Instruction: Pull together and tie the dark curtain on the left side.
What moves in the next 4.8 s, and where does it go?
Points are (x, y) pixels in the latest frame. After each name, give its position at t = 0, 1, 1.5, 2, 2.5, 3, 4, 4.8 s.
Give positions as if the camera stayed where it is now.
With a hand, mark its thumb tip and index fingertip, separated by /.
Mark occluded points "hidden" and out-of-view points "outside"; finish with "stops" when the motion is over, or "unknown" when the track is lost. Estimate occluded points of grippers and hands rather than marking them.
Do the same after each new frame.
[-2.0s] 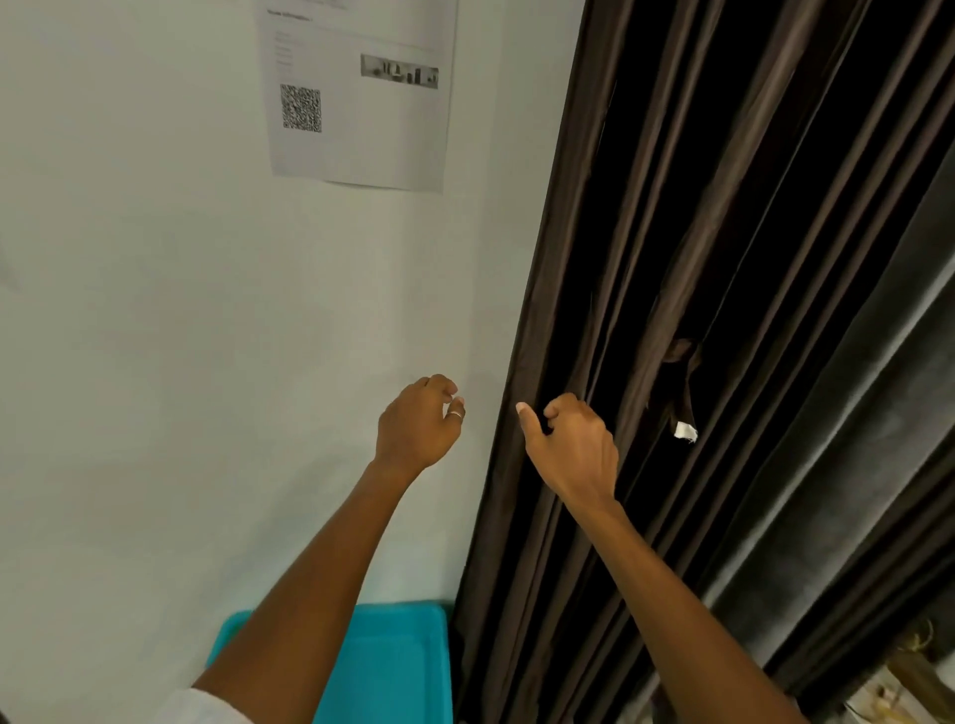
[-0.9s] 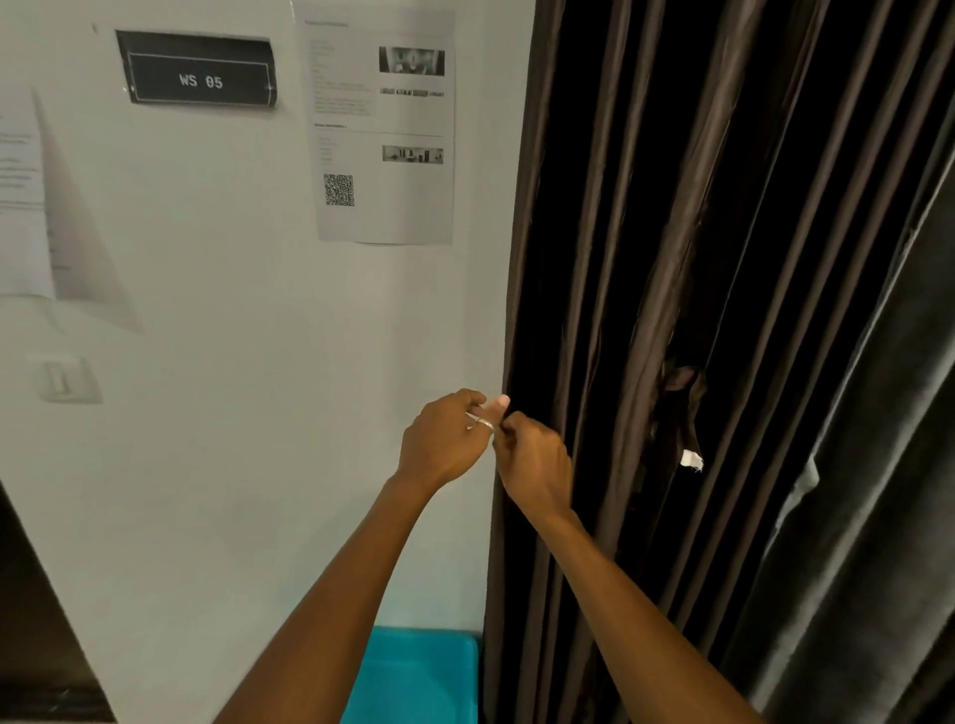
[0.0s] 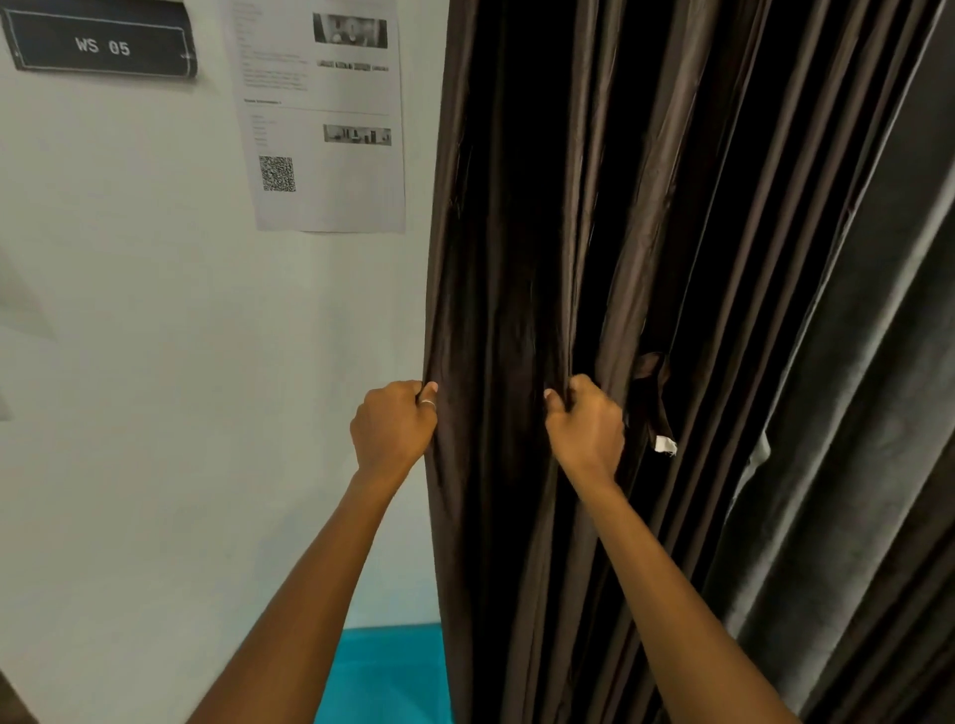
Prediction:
dark brown curtain: (530, 351) (543, 353) (547, 351) (539, 352) (536, 355) (556, 355) (551, 351) (537, 357)
left hand: (430, 381)/(420, 419) (469, 393)/(467, 430) (469, 387)/(465, 418) (452, 380)/(448, 417) (452, 381)/(447, 421) (494, 383)/(490, 429) (464, 379)/(454, 417) (518, 396)/(508, 429)
right hand: (553, 393)/(567, 407) (478, 420)/(478, 429) (479, 430)/(479, 449) (568, 395)/(572, 399) (555, 406)/(557, 412) (496, 412)/(492, 422) (616, 394)/(635, 388) (527, 425)/(521, 431)

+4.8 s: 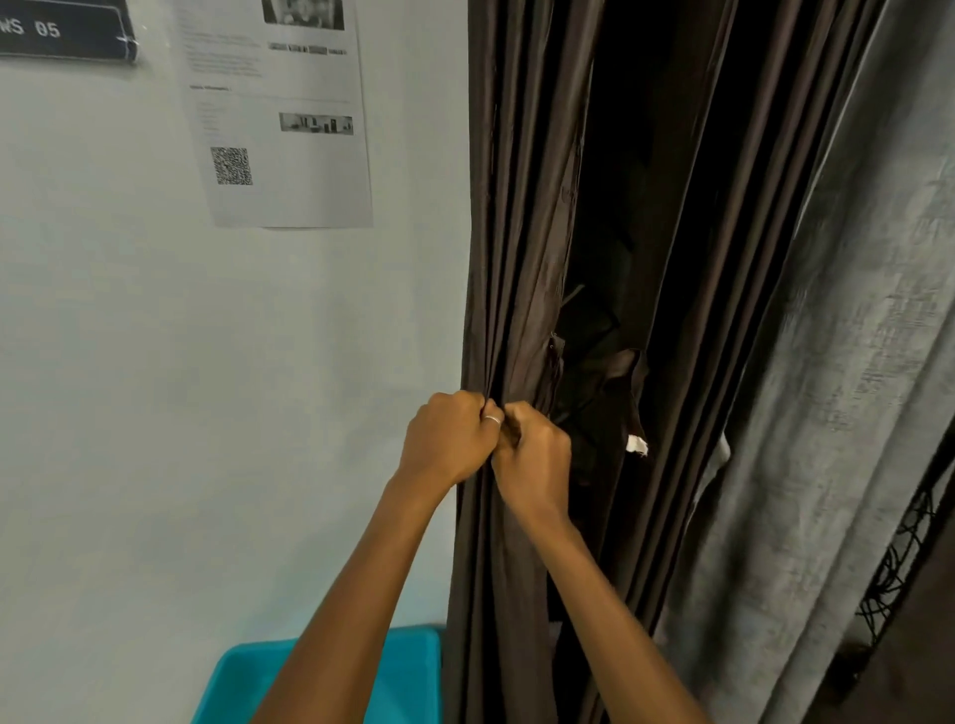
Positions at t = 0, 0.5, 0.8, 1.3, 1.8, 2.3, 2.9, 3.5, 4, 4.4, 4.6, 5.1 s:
dark brown curtain: (510, 355) (505, 352) (503, 355) (498, 339) (519, 337) (534, 338) (518, 333) (522, 333) (517, 333) (513, 331) stops
brown fabric tie strap: hidden hidden hidden hidden hidden hidden hidden hidden hidden (536, 392) (527, 388) (518, 365)
left hand: (491, 397)/(481, 432) (506, 385)/(470, 431) (478, 390)/(469, 432) (503, 409)/(514, 407) (493, 359)/(442, 317) (512, 360)/(497, 340) (529, 349)/(525, 354) (518, 350)/(515, 347) (509, 350)/(476, 315) (495, 358)/(512, 348) (503, 339)/(512, 354) (510, 367)/(503, 376)
right hand: (502, 426)/(495, 433) (485, 423)/(481, 442) (482, 431)/(474, 440) (478, 368)/(491, 354) (528, 392)/(532, 373) (557, 392)/(548, 369) (466, 430)/(530, 358) (545, 375)/(525, 358) (546, 358)/(540, 358) (560, 376)/(532, 358) (561, 379)/(534, 352) (536, 373)/(523, 341)

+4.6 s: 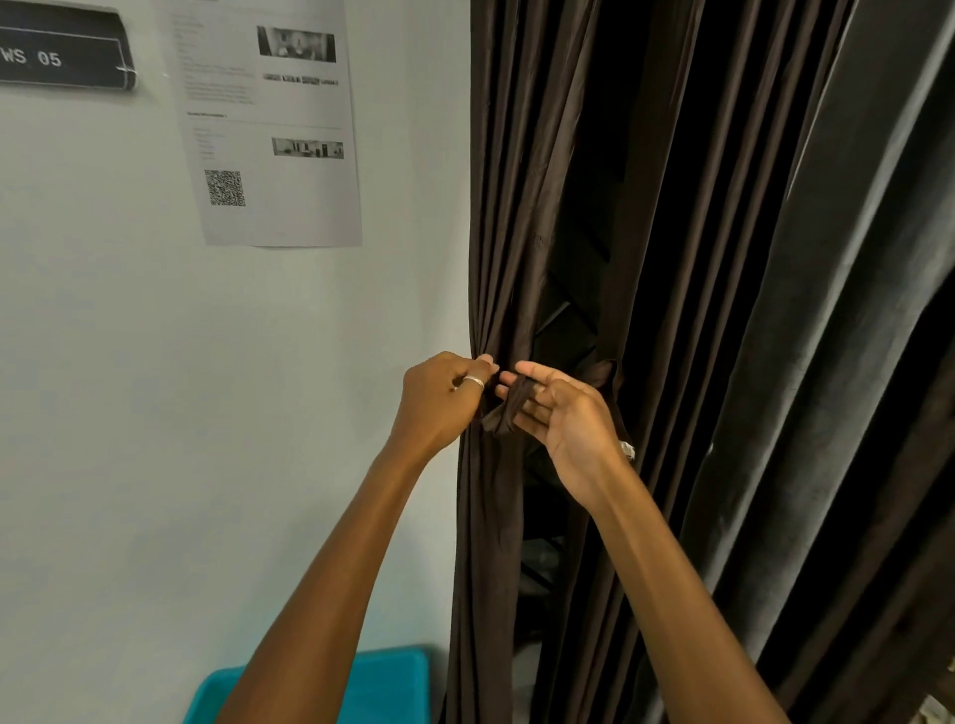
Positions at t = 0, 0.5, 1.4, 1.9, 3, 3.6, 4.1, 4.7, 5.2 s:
dark brown curtain: (503, 343) (496, 344) (493, 342) (485, 325) (498, 326) (501, 328) (502, 322) (499, 335) (497, 338)
brown fabric tie strap: (510, 403) (502, 381) (501, 374) (500, 362) (498, 365) (509, 368) (503, 367) (507, 379) (505, 375)
left hand: (487, 355)/(496, 370) (493, 382)/(488, 391) (497, 364)/(486, 380) (490, 348)/(490, 366) (486, 385)/(490, 364) (488, 374)/(484, 380) (492, 375)/(493, 368) (500, 366)/(499, 382) (489, 374)/(499, 365)
right hand: (544, 394)/(517, 368) (519, 388)/(506, 357) (473, 410)/(470, 398) (477, 398)/(479, 384) (499, 350)/(500, 354) (500, 347)/(495, 351) (516, 346)/(512, 337) (498, 392)/(505, 391) (508, 384)/(508, 383)

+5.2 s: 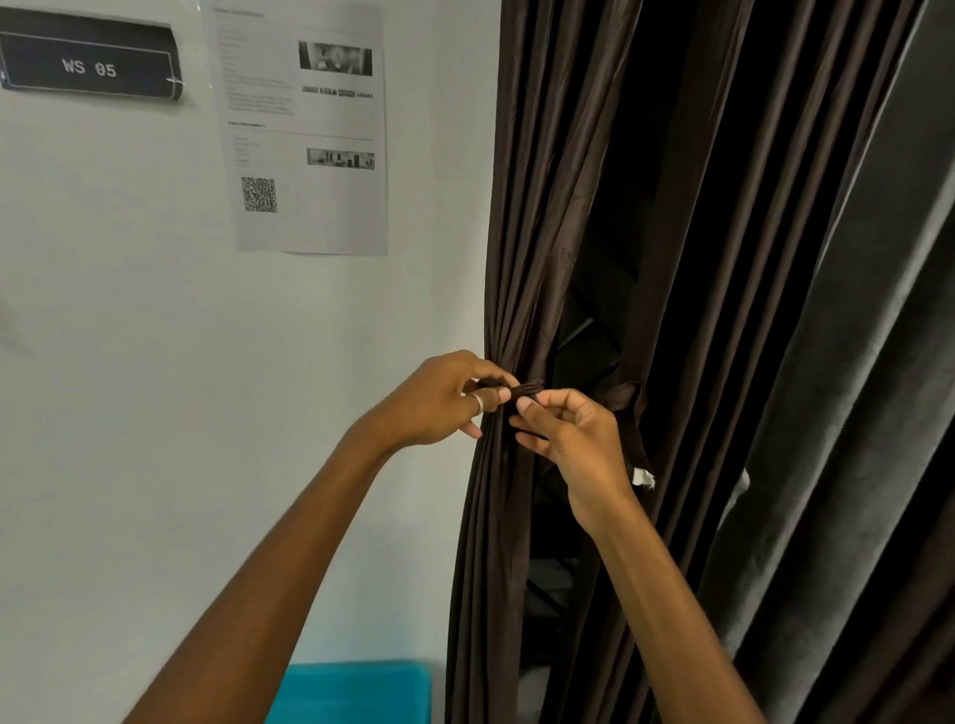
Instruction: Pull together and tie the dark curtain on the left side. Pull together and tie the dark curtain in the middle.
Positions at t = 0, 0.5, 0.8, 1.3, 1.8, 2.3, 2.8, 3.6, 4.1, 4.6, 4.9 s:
dark brown curtain with white tabs: (697, 391) (697, 391) (697, 391) (697, 391) (697, 391) (697, 391) (697, 391) (676, 371) (703, 369) (715, 367) (711, 367)
brown fabric tie strap: (522, 391) (519, 397) (522, 396) (515, 393) (514, 364) stops
left hand: (505, 389)/(516, 381) (479, 393)/(491, 379) (468, 395)/(476, 381) (462, 396)/(469, 382) (490, 401)/(481, 387) (568, 454)/(566, 442) (581, 448)/(581, 436) (572, 422)/(575, 409) (610, 403)/(610, 396) (626, 381)/(600, 385) (610, 384)/(610, 411)
right hand: (524, 401)/(524, 399) (545, 401)/(549, 405) (553, 403)/(557, 407) (543, 405)/(547, 412) (559, 435)/(554, 433) (633, 480)/(628, 476) (637, 464)/(630, 462) (572, 377)/(601, 363) (594, 414)/(581, 404) (606, 442)/(596, 442) (609, 439)/(590, 425)

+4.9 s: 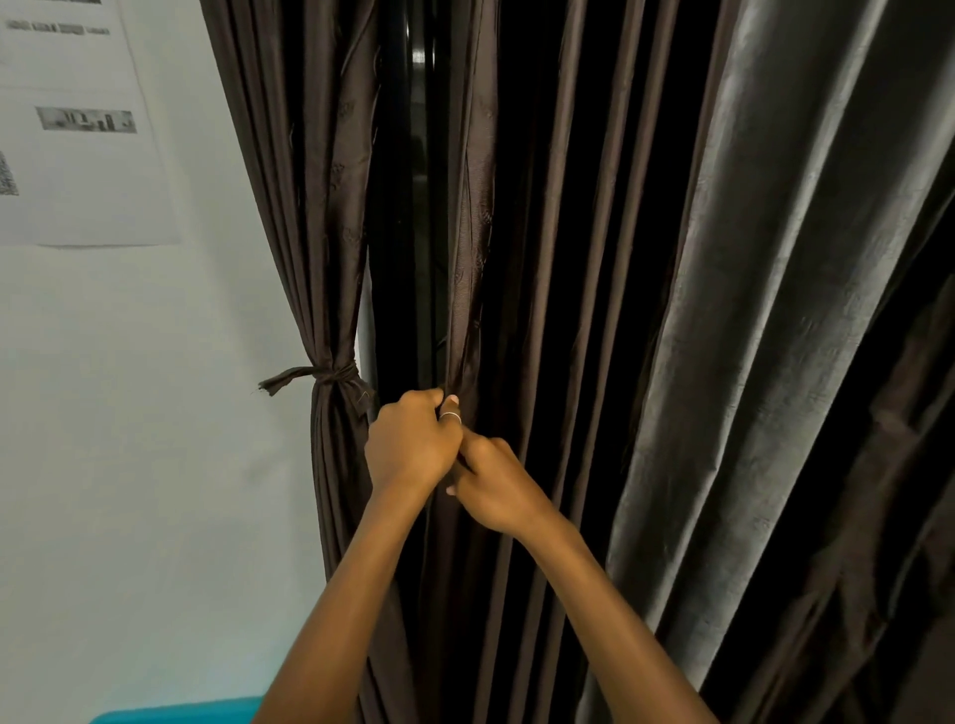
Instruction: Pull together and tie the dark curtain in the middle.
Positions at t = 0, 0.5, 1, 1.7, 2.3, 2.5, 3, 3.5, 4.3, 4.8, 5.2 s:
dark brown curtain with white tabs: (545, 373) (537, 371) (513, 371) (558, 372) (560, 366) (555, 366) (543, 362) (554, 368) (580, 366) (568, 365) (574, 371)
left hand: (450, 394)/(448, 428) (432, 392)/(424, 392) (375, 383)/(367, 380) (476, 411)/(477, 404) (479, 390)/(467, 415) (472, 391)/(463, 418) (412, 377)/(402, 405) (467, 394)/(447, 431) (512, 386)/(495, 414) (487, 385)/(477, 413) (488, 385)/(481, 410)
right hand: (454, 462)/(433, 445) (510, 395)/(547, 379) (597, 397)/(609, 417) (491, 422)/(484, 418) (478, 416)/(475, 446) (542, 408)/(549, 392) (632, 394)/(651, 422) (551, 423)/(550, 424) (503, 418)/(498, 437) (560, 409)/(568, 390) (597, 396)/(644, 375)

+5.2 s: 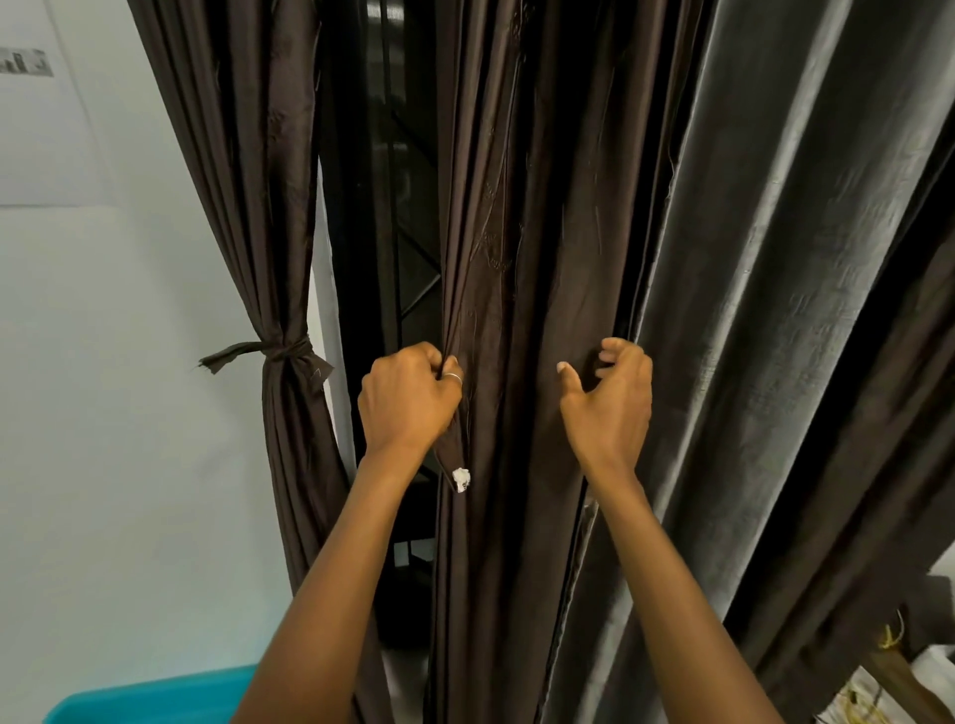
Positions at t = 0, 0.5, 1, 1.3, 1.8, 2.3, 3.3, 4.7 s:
dark brown curtain with white tabs: (537, 340) (536, 343) (559, 359) (558, 357) (581, 357) (569, 341) (540, 348) (540, 341)
left hand: (452, 356)/(446, 381) (437, 366)/(428, 392) (474, 382)/(464, 418) (485, 387)/(484, 428) (528, 381)/(500, 434) (499, 376)/(482, 425) (524, 383)/(512, 438) (518, 406)/(481, 444)
right hand: (561, 365)/(607, 343) (624, 371)/(630, 373) (603, 399)/(605, 401) (499, 416)/(495, 411) (511, 426)/(505, 442) (604, 396)/(652, 370) (553, 423)/(549, 416) (551, 393)/(510, 381)

